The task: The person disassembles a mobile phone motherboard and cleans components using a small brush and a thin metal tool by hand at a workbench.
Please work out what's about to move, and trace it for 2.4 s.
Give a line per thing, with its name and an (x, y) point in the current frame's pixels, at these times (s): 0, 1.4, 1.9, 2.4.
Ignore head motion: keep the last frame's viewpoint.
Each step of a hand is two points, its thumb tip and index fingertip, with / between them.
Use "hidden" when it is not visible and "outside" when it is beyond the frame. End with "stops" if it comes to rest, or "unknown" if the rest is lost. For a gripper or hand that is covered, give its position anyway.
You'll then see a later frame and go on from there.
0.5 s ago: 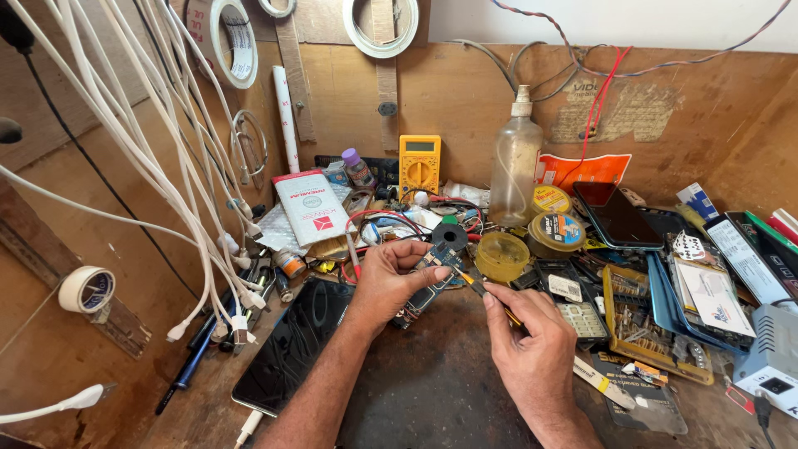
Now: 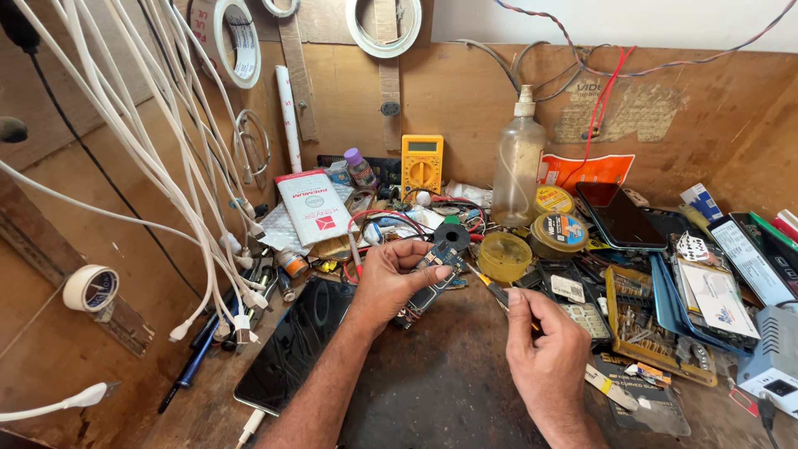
right hand: (513, 295)/(513, 293) (496, 300)/(498, 288) (500, 299)/(501, 288) (509, 299)/(511, 286)

